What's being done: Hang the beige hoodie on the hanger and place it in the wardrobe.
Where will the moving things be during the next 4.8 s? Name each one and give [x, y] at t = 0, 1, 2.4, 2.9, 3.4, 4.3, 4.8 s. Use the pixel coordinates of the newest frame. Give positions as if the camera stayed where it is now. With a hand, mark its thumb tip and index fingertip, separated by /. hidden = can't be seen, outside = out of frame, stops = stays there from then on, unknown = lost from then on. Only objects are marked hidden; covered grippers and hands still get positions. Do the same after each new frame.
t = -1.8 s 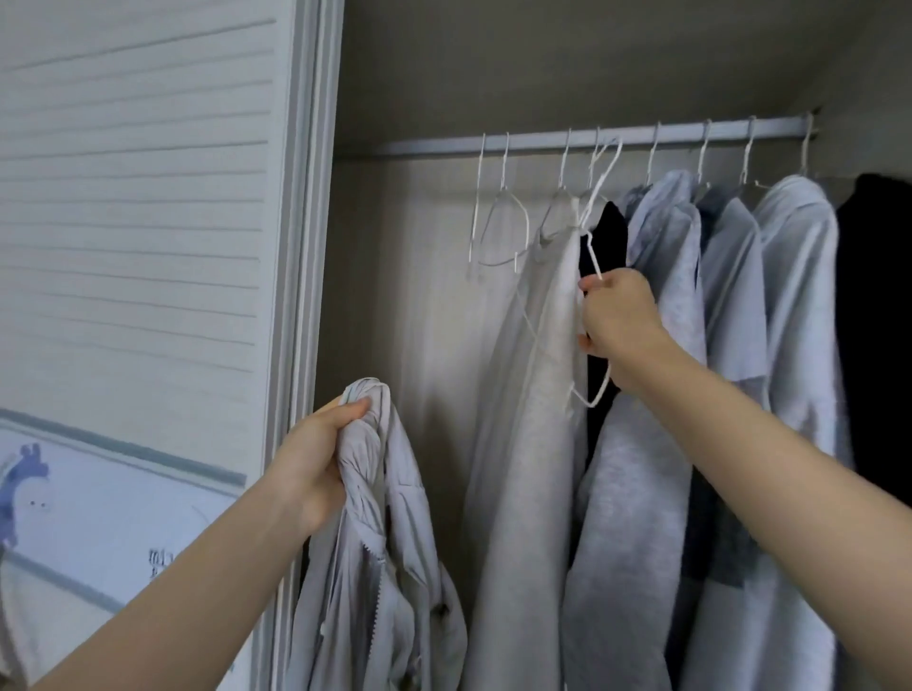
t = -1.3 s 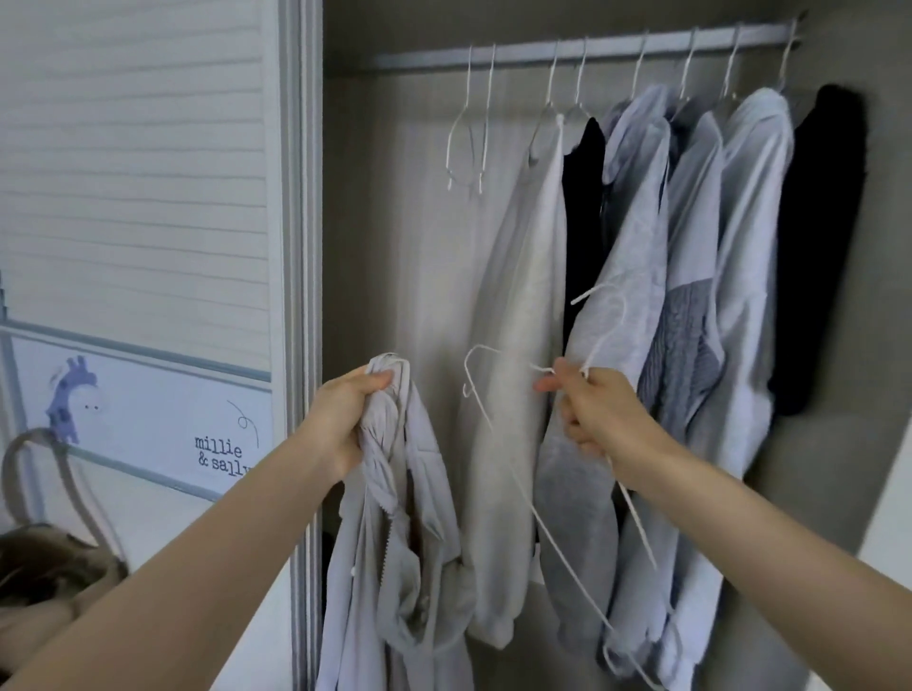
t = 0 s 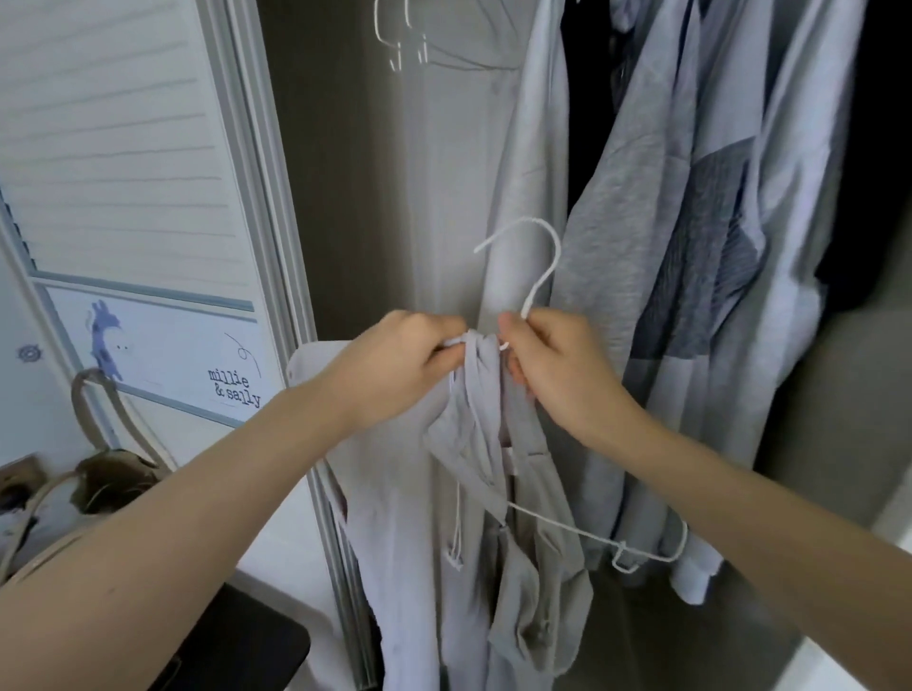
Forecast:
beige zip hoodie: [449, 527] [372, 533] [417, 546] [403, 520] [387, 490] [320, 487] [363, 507]
white wire hanger: [499, 427] [348, 392] [414, 387] [397, 344] [343, 341] [327, 332] [391, 350]
left hand: [466, 346]/[441, 365] [293, 343]/[311, 352] [327, 370]/[321, 399] [258, 337]/[236, 377] [266, 320]/[258, 369] [244, 294]/[174, 327] [314, 326]/[282, 362]
right hand: [502, 310]/[517, 360] [523, 516]/[549, 509] [509, 348]/[540, 382] [534, 310]/[524, 310] [543, 274]/[524, 260] [538, 372]/[515, 347] [426, 244]/[402, 227]

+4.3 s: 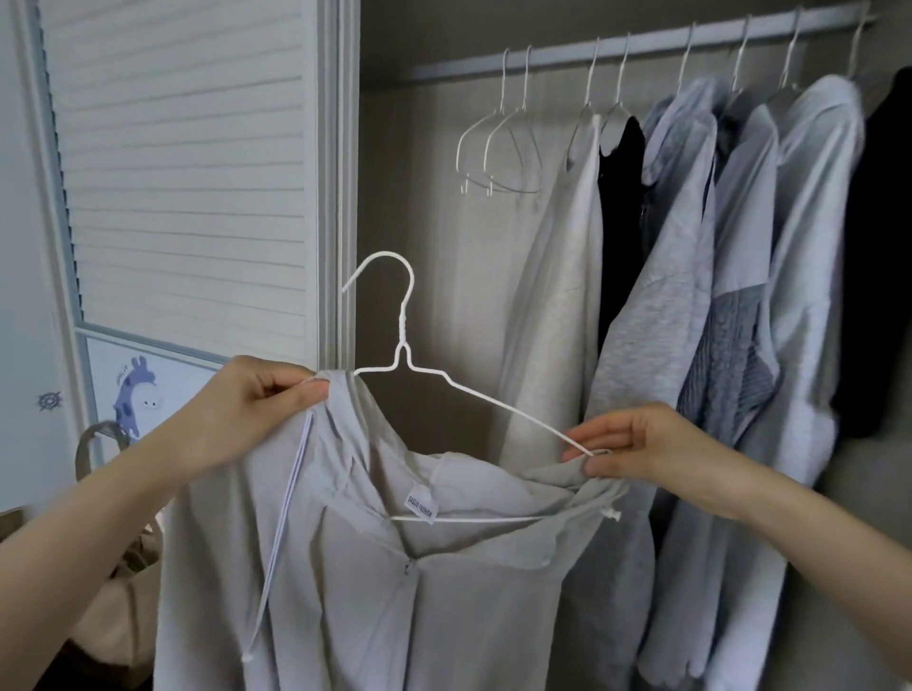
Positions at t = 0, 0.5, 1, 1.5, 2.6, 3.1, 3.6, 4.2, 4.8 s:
beige zip hoodie: [385, 577] [432, 595] [443, 611] [446, 586] [520, 456] [518, 370] [517, 296] [523, 329] [475, 438]
white wire hanger: [402, 420] [456, 447] [425, 456] [460, 428] [510, 252] [534, 146] [546, 116] [535, 134] [551, 123]
left hand: [335, 381]/[270, 406] [391, 414]/[356, 446] [361, 411]/[318, 449] [298, 383]/[268, 421] [512, 313]/[534, 299] [497, 291]/[496, 250] [496, 240]/[504, 244] [501, 286]/[511, 278] [434, 406]/[444, 371]
right hand: [588, 474]/[566, 448] [500, 351]/[479, 334] [509, 419]/[529, 446] [562, 412]/[576, 435] [537, 260]/[524, 259] [535, 143]/[530, 134] [555, 99]/[553, 101] [546, 128]/[543, 138] [494, 297]/[497, 278]

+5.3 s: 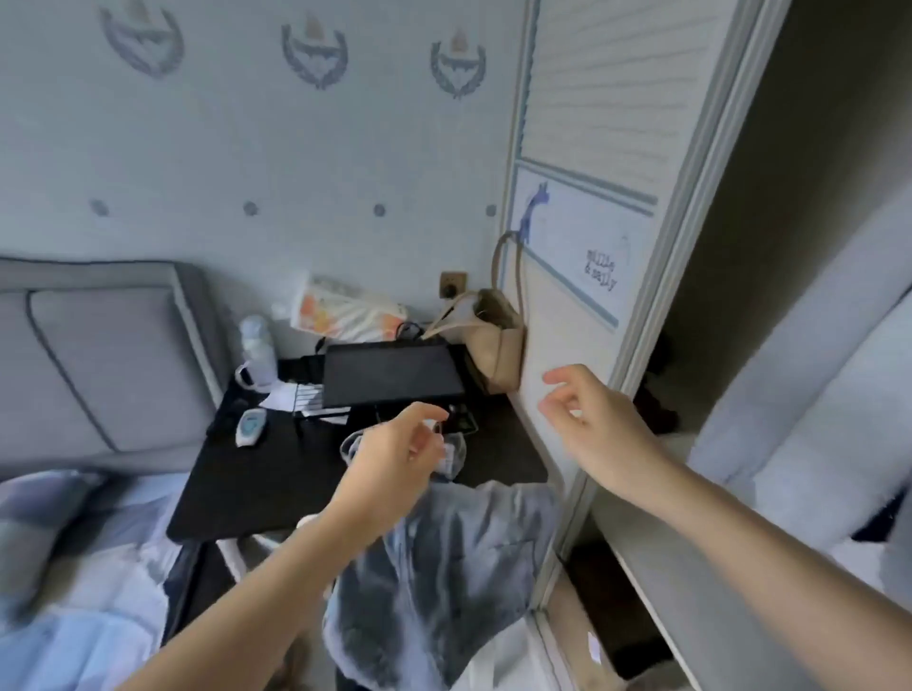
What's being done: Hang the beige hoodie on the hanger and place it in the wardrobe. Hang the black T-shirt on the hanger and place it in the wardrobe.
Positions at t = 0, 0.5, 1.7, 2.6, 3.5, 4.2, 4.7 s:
left hand: [439, 437]/[453, 416] outside unknown
right hand: [543, 394]/[540, 376] outside outside outside outside unknown

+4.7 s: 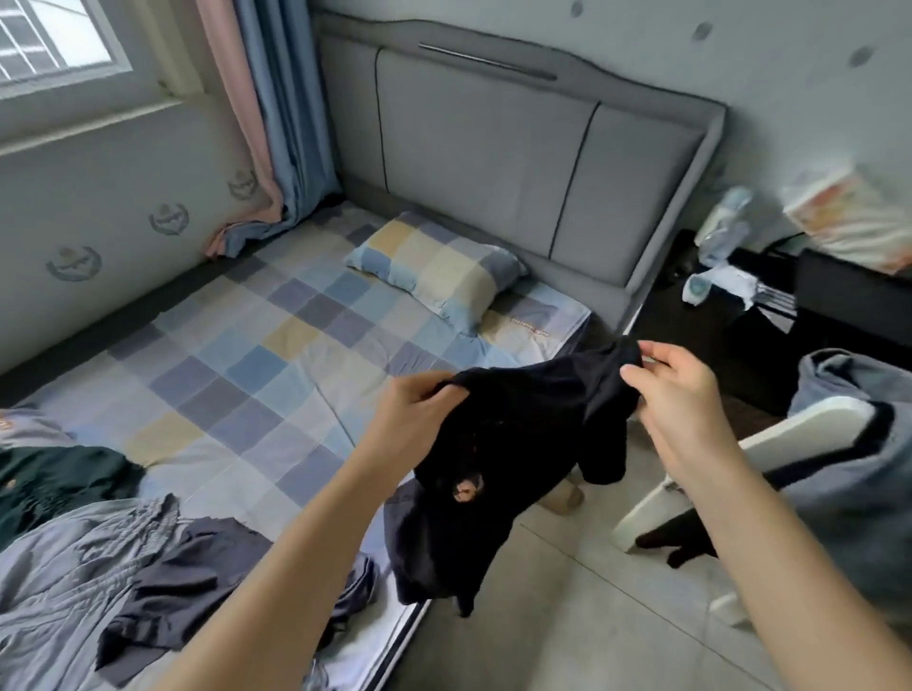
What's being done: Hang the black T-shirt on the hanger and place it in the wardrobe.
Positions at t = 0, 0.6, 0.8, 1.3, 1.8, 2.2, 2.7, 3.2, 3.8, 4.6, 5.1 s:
black T-shirt: [499, 456] [902, 602] outside outside outside outside outside hidden hidden hidden hidden
left hand: [462, 384]/[481, 390] outside outside outside outside outside outside unknown
right hand: [620, 369]/[625, 346] [905, 517]/outside outside outside outside outside unknown

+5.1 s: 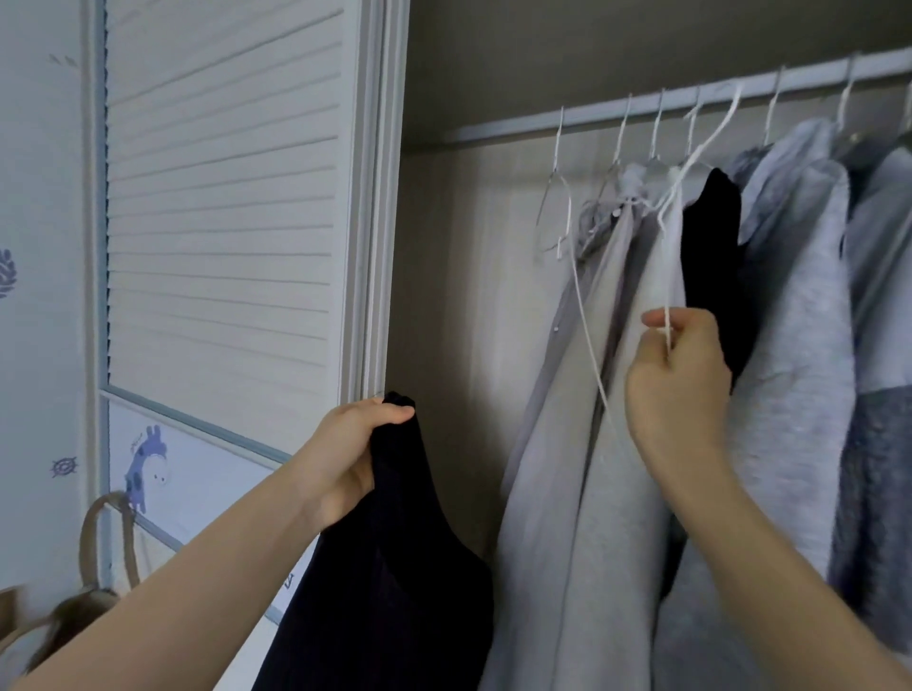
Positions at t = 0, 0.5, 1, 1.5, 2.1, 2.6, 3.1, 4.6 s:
white wire hanger: [641, 306] [652, 660] outside outside [630, 567] [506, 494] [422, 531] [514, 535]
black T-shirt: [388, 584] [382, 675] outside outside [434, 679] [385, 671] [407, 687] [488, 657]
left hand: [418, 418]/[421, 416] [412, 472]/[416, 483] [430, 489]/[421, 519] [596, 626]/[530, 614] [536, 445]/[496, 472] [421, 400]/[398, 447] [366, 451]/[355, 470] [384, 457]/[359, 498]
right hand: [665, 332]/[652, 313] [650, 489]/[617, 522] [637, 560]/[619, 623] [615, 584]/[618, 644] outside/[552, 613] outside [655, 674]/[680, 689] [709, 561]/[693, 615]

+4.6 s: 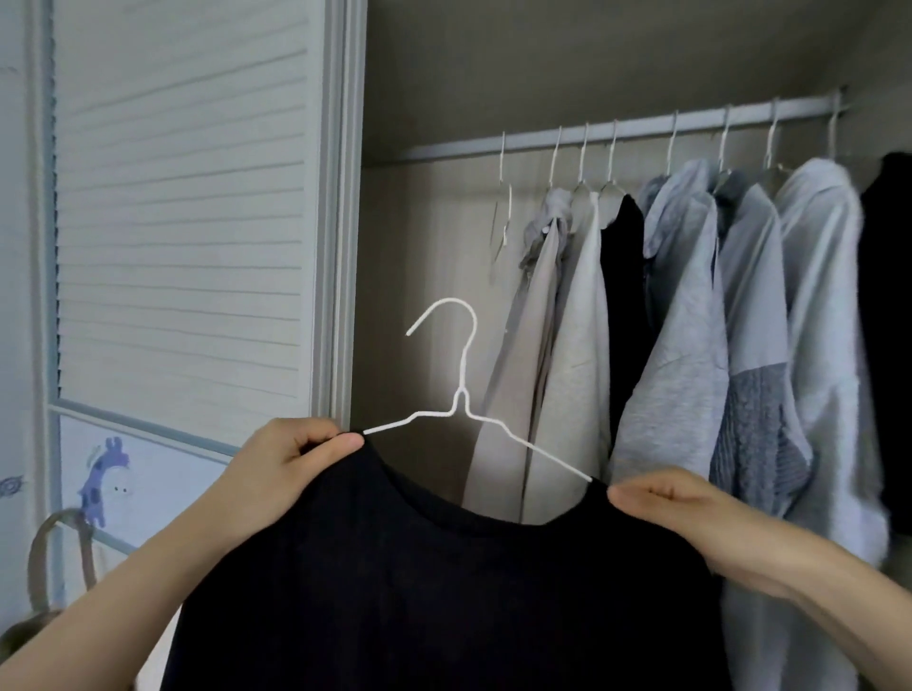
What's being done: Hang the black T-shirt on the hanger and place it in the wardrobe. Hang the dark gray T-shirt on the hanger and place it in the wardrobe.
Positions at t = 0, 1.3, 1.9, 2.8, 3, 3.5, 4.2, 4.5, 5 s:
white wire hanger: [459, 463] [506, 192] [515, 195] [474, 218] [474, 218] hidden hidden hidden hidden
black T-shirt: [449, 598] [518, 386] [487, 350] [470, 385] [463, 389] [463, 389] hidden hidden hidden
left hand: [356, 436]/[335, 472] [531, 337]/[489, 267] [468, 298]/[471, 303] [435, 434]/[440, 424] [375, 512]/[392, 492] outside unknown
right hand: [605, 491]/[595, 531] [531, 174]/[522, 206] [532, 169]/[528, 188] [472, 314]/[478, 317] [440, 412]/[439, 415] outside unknown

